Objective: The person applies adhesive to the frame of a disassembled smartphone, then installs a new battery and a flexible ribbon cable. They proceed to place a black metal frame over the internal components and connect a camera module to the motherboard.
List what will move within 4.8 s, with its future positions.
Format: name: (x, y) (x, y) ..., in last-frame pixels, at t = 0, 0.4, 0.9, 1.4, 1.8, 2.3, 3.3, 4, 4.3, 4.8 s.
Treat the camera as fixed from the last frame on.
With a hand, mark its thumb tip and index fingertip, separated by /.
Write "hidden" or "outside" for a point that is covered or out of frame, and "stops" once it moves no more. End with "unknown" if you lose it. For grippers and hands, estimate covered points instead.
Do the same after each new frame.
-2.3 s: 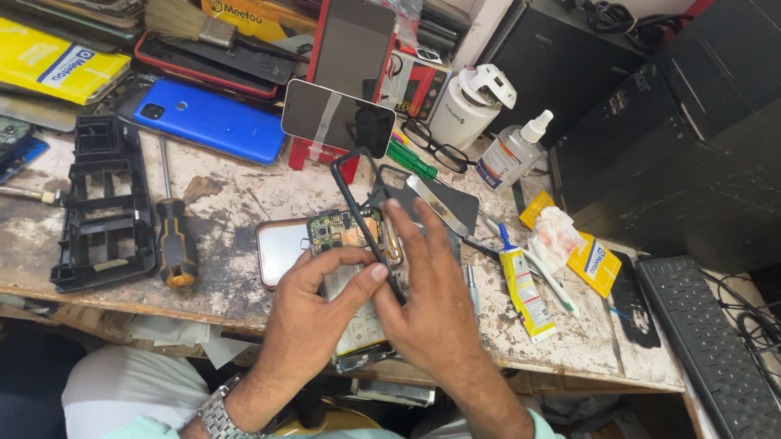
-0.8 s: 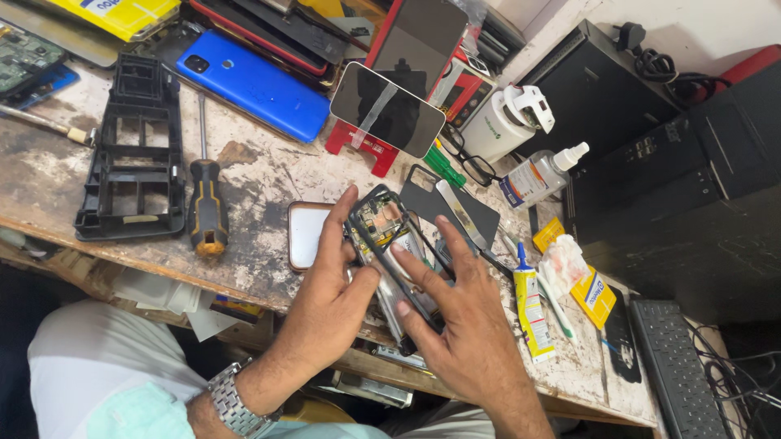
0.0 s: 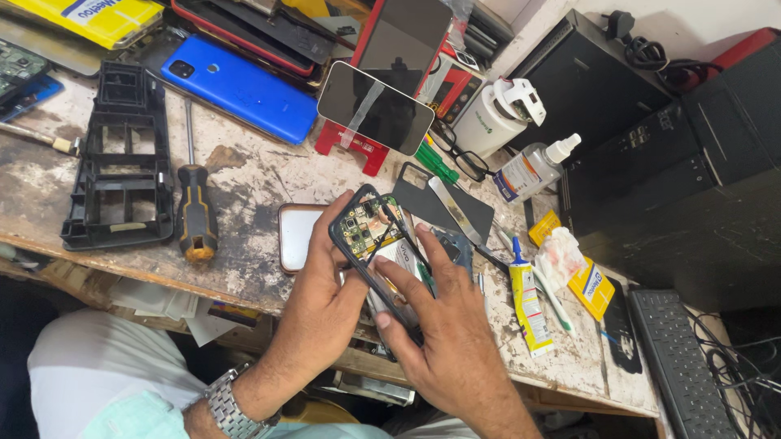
opened smartphone body with white battery: (388, 268) (393, 273) (392, 270) (392, 270) (395, 278) (392, 277) (382, 287) (380, 295) (378, 298) (379, 290)
black hollow phone frame: (388, 266) (399, 271) (396, 274) (396, 274) (398, 271) (392, 273) (385, 282) (390, 278) (392, 276) (390, 269)
left hand: (365, 268)/(347, 194) (364, 280)/(352, 197) (361, 279)/(344, 196) (359, 283)/(348, 198) (368, 282)/(359, 204) (365, 286)/(358, 203) (362, 260)/(359, 210) (369, 263)/(362, 213) (368, 265)/(362, 213) (367, 261)/(348, 202)
right hand: (381, 321)/(382, 263) (375, 320)/(381, 263) (373, 323)/(375, 260) (370, 322)/(370, 257) (380, 319)/(381, 260) (378, 319)/(378, 261) (359, 335)/(383, 281) (364, 329)/(400, 266) (368, 322)/(397, 263) (366, 318)/(386, 261)

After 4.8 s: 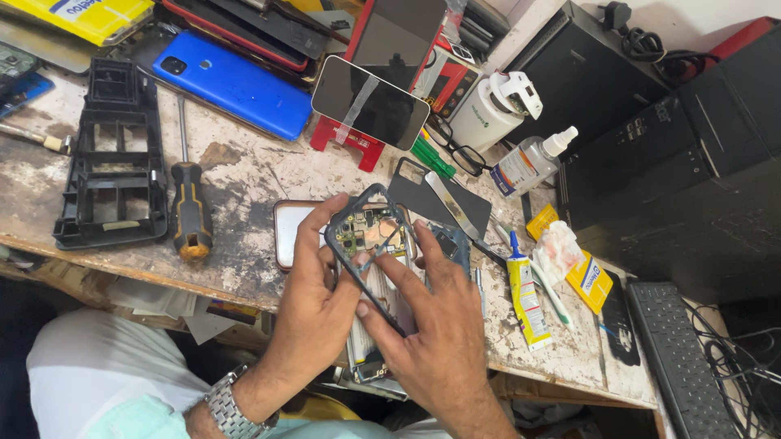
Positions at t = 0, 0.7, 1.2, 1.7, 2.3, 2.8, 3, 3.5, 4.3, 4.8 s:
opened smartphone body with white battery: (376, 287) (379, 267) (374, 277) (334, 278) (316, 278) (333, 290) (330, 293) (301, 297) stops
black hollow phone frame: (386, 266) (380, 262) (386, 272) (326, 271) (317, 284) (307, 285) (292, 293) (264, 301) (268, 304) (261, 305)
motherboard cover plate with black flap: hidden hidden hidden (376, 232) (376, 232) (376, 232) (376, 232) (354, 224) (384, 219) (366, 231)
left hand: (363, 258)/(343, 200) (336, 235)/(342, 203) (322, 221)/(334, 184) (343, 266)/(288, 201) (326, 271)/(284, 191) (327, 280)/(297, 200) (306, 289)/(291, 205) (277, 298)/(266, 206) (283, 300)/(266, 207) (277, 302)/(259, 206)
right hand: (363, 314)/(382, 257) (374, 313)/(423, 247) (413, 332)/(407, 287) (342, 358)/(369, 290) (308, 399)/(355, 298) (374, 360)/(386, 281) (404, 249)/(392, 225) (385, 256)/(362, 226) (401, 224)/(396, 209) (388, 247)/(383, 229)

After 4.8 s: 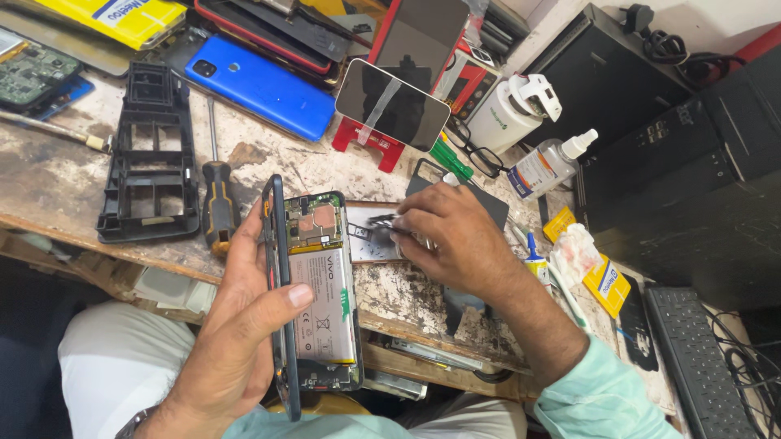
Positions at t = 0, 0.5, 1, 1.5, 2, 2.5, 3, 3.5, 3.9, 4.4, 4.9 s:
opened smartphone body with white battery: (317, 293) (310, 297) (308, 299) (310, 302) (314, 303) (319, 301) (317, 301) (341, 321) (345, 322) (345, 328) (355, 325)
black hollow phone frame: (283, 298) (277, 302) (279, 304) (280, 306) (285, 308) (286, 306) (284, 305) (314, 328) (330, 333) (336, 338) (343, 338)
motherboard cover plate with black flap: (386, 228) (380, 230) (366, 225) (364, 229) (424, 197) (414, 206) (425, 194) (376, 264) (334, 271) (323, 277) (338, 274)
left hand: (299, 294)/(282, 201) (295, 298)/(277, 206) (297, 299)/(274, 207) (297, 302)/(276, 208) (304, 304)/(285, 209) (302, 301)/(285, 212) (301, 300)/(286, 209) (330, 328)/(308, 224) (354, 346)/(307, 229) (364, 355)/(314, 233) (368, 364)/(317, 233)
right hand: (405, 245)/(401, 227) (396, 237)/(380, 215) (384, 231)/(374, 213) (374, 231)/(374, 214) (430, 182)/(418, 167) (424, 197)/(409, 170) (440, 171)/(439, 159) (406, 233)/(392, 211) (364, 250)/(355, 224) (354, 255)/(351, 232) (343, 269)/(350, 224)

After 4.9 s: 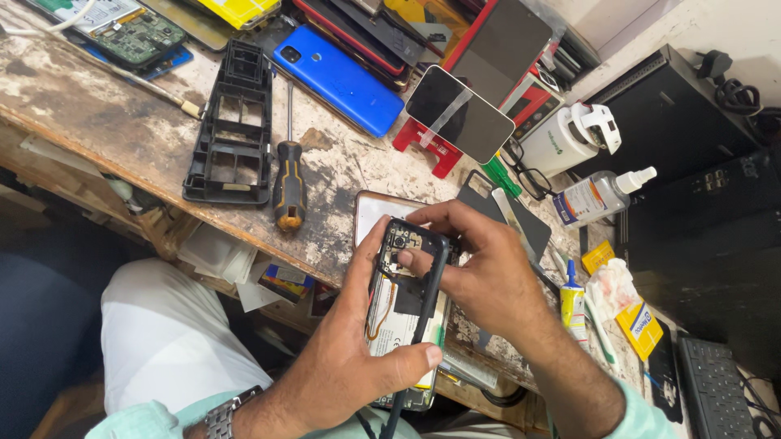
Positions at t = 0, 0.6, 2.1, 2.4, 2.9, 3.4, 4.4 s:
opened smartphone body with white battery: (409, 317) (403, 319) (404, 318) (403, 318) (407, 324) (409, 310) (433, 240)
black hollow phone frame: (399, 327) (395, 328) (392, 325) (390, 325) (398, 328) (398, 315) (432, 239)
motherboard cover plate with black flap: (409, 263) (405, 266) (407, 263) (410, 266) (420, 274) (410, 259) (432, 191)
left hand: (425, 354)/(382, 223) (422, 358)/(378, 226) (418, 352)/(374, 225) (414, 359)/(373, 227) (432, 373)/(375, 232) (428, 352)/(378, 220) (432, 227)/(391, 162)
right hand: (402, 262)/(413, 221) (399, 266)/(406, 228) (402, 261)/(418, 225) (400, 265)/(422, 209) (406, 275)/(428, 239) (435, 252)/(444, 213) (466, 308)/(475, 267)

